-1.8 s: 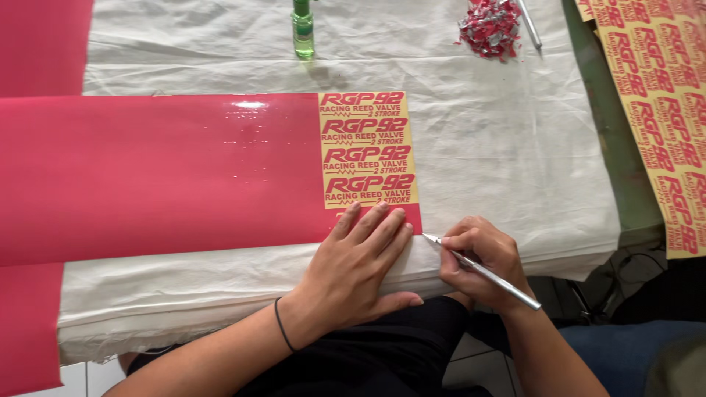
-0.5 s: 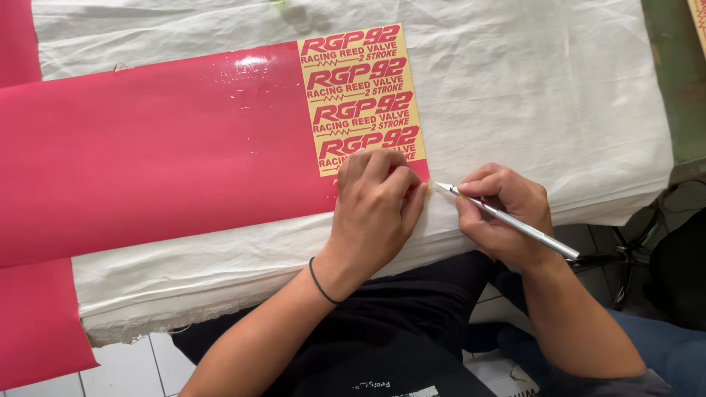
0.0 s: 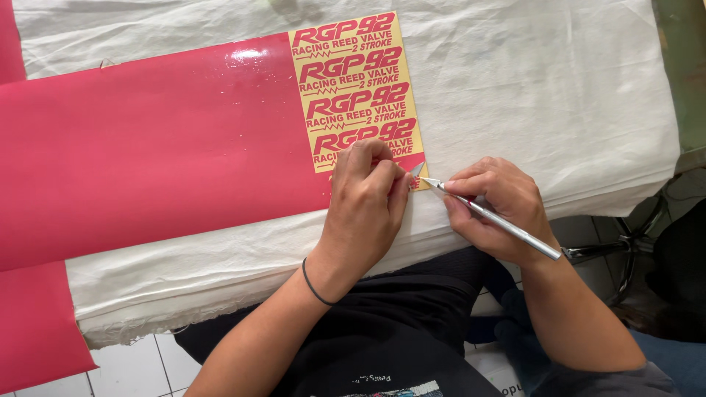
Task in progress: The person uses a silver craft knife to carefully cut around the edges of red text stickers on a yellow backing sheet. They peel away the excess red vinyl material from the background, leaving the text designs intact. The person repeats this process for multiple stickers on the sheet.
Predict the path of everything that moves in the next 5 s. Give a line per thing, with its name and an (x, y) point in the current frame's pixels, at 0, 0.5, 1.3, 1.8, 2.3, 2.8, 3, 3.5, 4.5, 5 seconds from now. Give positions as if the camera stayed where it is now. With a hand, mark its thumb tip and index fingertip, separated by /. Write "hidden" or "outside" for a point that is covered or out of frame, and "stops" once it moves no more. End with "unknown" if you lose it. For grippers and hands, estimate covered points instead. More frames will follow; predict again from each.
silver craft knife: (493, 218) (480, 224) (479, 224) (466, 223) (458, 218) (460, 218) (452, 214) (445, 220) (442, 229) (451, 237)
strip of excess red vinyl: (415, 170) (407, 166) (374, 176) (371, 175) (369, 175) (368, 174) (369, 177) (365, 175) stops
left hand: (405, 173)/(396, 182) (397, 166)/(390, 171) (357, 170)/(349, 175) (355, 169)/(348, 175) (355, 168)/(347, 174) (353, 169)/(346, 176) (355, 171)/(347, 176) (353, 171)/(345, 177) stops
right hand: (441, 194)/(446, 189) (437, 194)/(437, 178) (440, 192)/(439, 179) (434, 185)/(436, 186) (429, 180)/(432, 184) (427, 179)/(430, 184) (412, 180)/(417, 179) (396, 199)/(400, 190) (394, 199)/(398, 187) (406, 200)/(410, 201)

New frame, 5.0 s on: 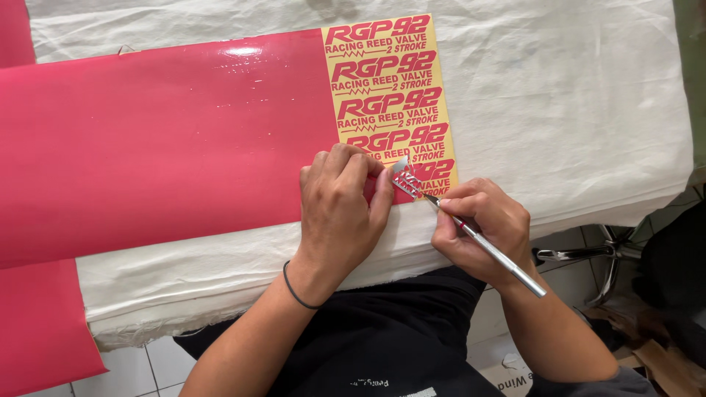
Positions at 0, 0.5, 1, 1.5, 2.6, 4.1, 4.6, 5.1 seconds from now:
silver craft knife: (485, 245) (489, 246) (496, 232) (486, 236) (484, 237) (490, 224) (475, 219) (525, 217)
strip of excess red vinyl: (405, 178) (403, 179) (400, 176) (402, 176) (395, 175) (394, 175) stops
left hand: (386, 170)/(379, 178) (383, 172)/(376, 178) (378, 167)/(371, 173) (383, 168)/(375, 175) (373, 164)/(367, 172) (369, 164)/(365, 173) stops
right hand: (438, 205)/(444, 207) (444, 205)/(444, 208) (438, 204)/(444, 206) (432, 206)/(437, 211) (431, 205)/(433, 207) (442, 188)/(450, 189) (427, 191)/(431, 184) (459, 188)/(463, 174)

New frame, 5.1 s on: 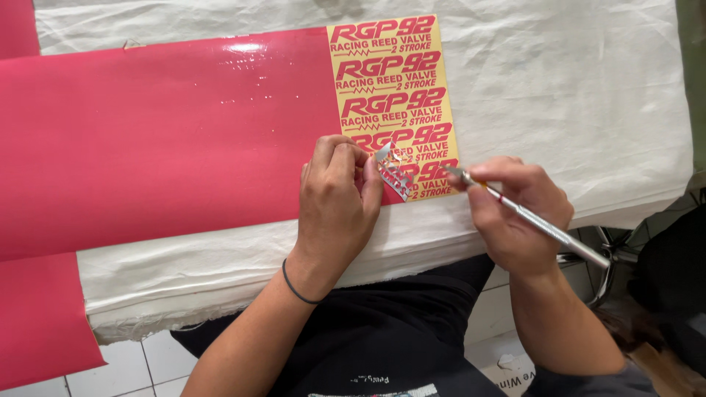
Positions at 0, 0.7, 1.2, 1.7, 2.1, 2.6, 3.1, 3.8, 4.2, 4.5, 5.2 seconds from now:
silver craft knife: (528, 216) (487, 215) (471, 249) (468, 250) (465, 254) (460, 256) (461, 254) (483, 214) (484, 205) (477, 210) (468, 207)
strip of excess red vinyl: (393, 173) (386, 173) (399, 176) (396, 176) (394, 176) (387, 176) (368, 180) (362, 181) (357, 179) (353, 180) (348, 181)
left hand: (369, 162)/(365, 169) (359, 159)/(354, 170) (377, 165)/(370, 171) (373, 165)/(366, 171) (370, 165)/(364, 172) (361, 162)/(355, 170) (334, 165)/(330, 175) (326, 167)/(322, 174) (321, 167)/(316, 177) (317, 168)/(312, 177) (310, 170)/(306, 180)
right hand: (464, 186)/(468, 173) (433, 189)/(440, 179) (430, 223)/(417, 202) (430, 226)/(418, 206) (426, 229)/(412, 209) (423, 231)/(410, 208) (424, 231)/(409, 209) (432, 184)/(416, 164) (426, 183)/(434, 173) (421, 183)/(429, 173) (413, 181)/(422, 179)

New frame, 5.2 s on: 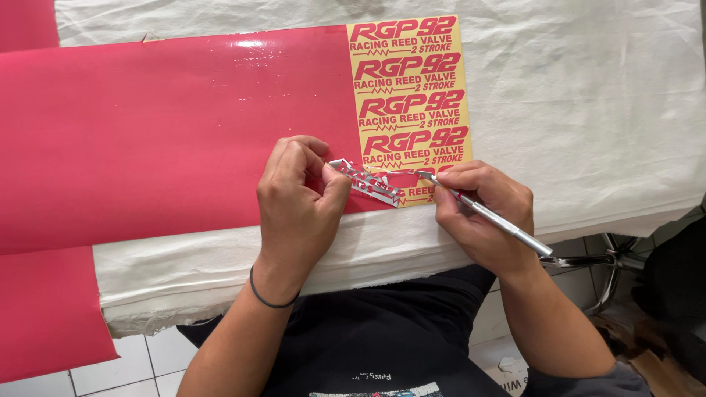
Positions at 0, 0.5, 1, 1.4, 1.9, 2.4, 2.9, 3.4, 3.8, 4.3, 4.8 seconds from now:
silver craft knife: (487, 213) (480, 212) (484, 215) (486, 213) (484, 213) (487, 211) (482, 213) (476, 207) (478, 215) (475, 215) (468, 216)
strip of excess red vinyl: (366, 182) (381, 192) (376, 191) stops
left hand: (328, 170)/(324, 180) (363, 188)/(351, 200) (351, 166)/(347, 181) (347, 167)/(343, 181) (348, 168)/(344, 179) (348, 167)/(342, 179) (348, 166)/(342, 181) (346, 167)/(342, 179) stops
right hand: (431, 185)/(441, 183) (433, 187)/(440, 184) (438, 190)/(439, 187) (439, 189)/(442, 185) (437, 188)/(441, 184) (440, 189)/(441, 185) (436, 190)/(439, 186) (428, 192)/(434, 181) (428, 194)/(431, 190) (427, 195)/(428, 189) (415, 211)/(415, 196)

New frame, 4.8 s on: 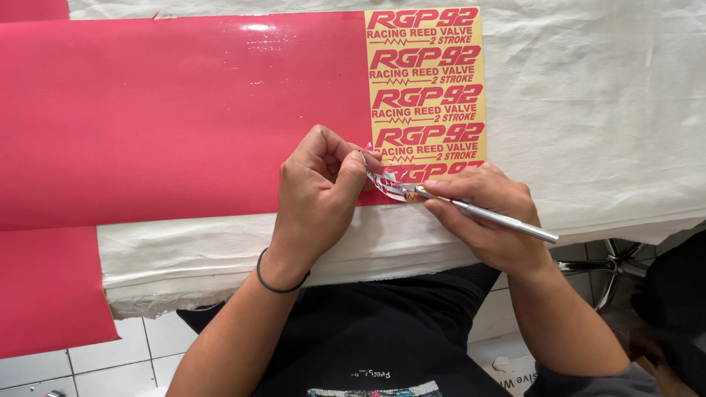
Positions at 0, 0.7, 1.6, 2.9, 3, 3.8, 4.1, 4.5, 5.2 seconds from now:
silver craft knife: (482, 213) (502, 215) (479, 217) (470, 231) (467, 234) (490, 221) (493, 204) (480, 214) (483, 214)
strip of excess red vinyl: (385, 183) (380, 179) (379, 178) (379, 181) (378, 181) (367, 181) stops
left hand: (358, 153)/(353, 167) (353, 150)/(349, 164) (347, 148)/(343, 163) (350, 150)/(351, 161) (347, 148)/(349, 162) (336, 148)/(336, 157) (336, 149)/(334, 159) (340, 154)/(339, 164) (343, 159)/(340, 167)
right hand: (428, 205)/(428, 190) (445, 197)/(450, 194) (428, 195)/(429, 189) (430, 202)/(413, 174) (429, 205)/(412, 180) (441, 195)/(419, 169) (429, 195)/(430, 179) (423, 194)/(425, 192) (426, 191)/(428, 193)

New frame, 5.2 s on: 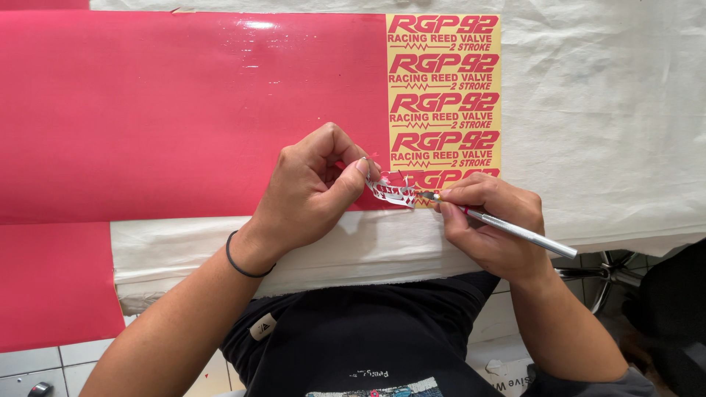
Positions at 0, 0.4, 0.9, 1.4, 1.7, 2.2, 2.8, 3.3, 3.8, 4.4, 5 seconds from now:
silver craft knife: (500, 224) (494, 224) (494, 225) (498, 220) (485, 226) (476, 224) (473, 225) (484, 226) (496, 228) (513, 216) (509, 222)
strip of excess red vinyl: (390, 191) (386, 189) (382, 189) (375, 187) (371, 187) (363, 188) (350, 168) (416, 178) (634, 24) outside hidden
left hand: (365, 164)/(361, 172) (359, 161)/(355, 171) (352, 156)/(351, 167) (339, 149)/(340, 161) (335, 146)/(334, 156) (328, 143)/(326, 156) (304, 124)/(303, 139) (412, 132)/(407, 95) outside outside outside/(569, 9)
right hand: (443, 199)/(445, 201) (438, 196)/(442, 201) (437, 202)/(438, 202) (446, 199)/(451, 187) (437, 210)/(436, 203) (430, 210)/(428, 202) (429, 212)/(427, 205) (438, 212)/(436, 200) (452, 207)/(456, 197) (477, 190)/(481, 183) (463, 199)/(462, 188)

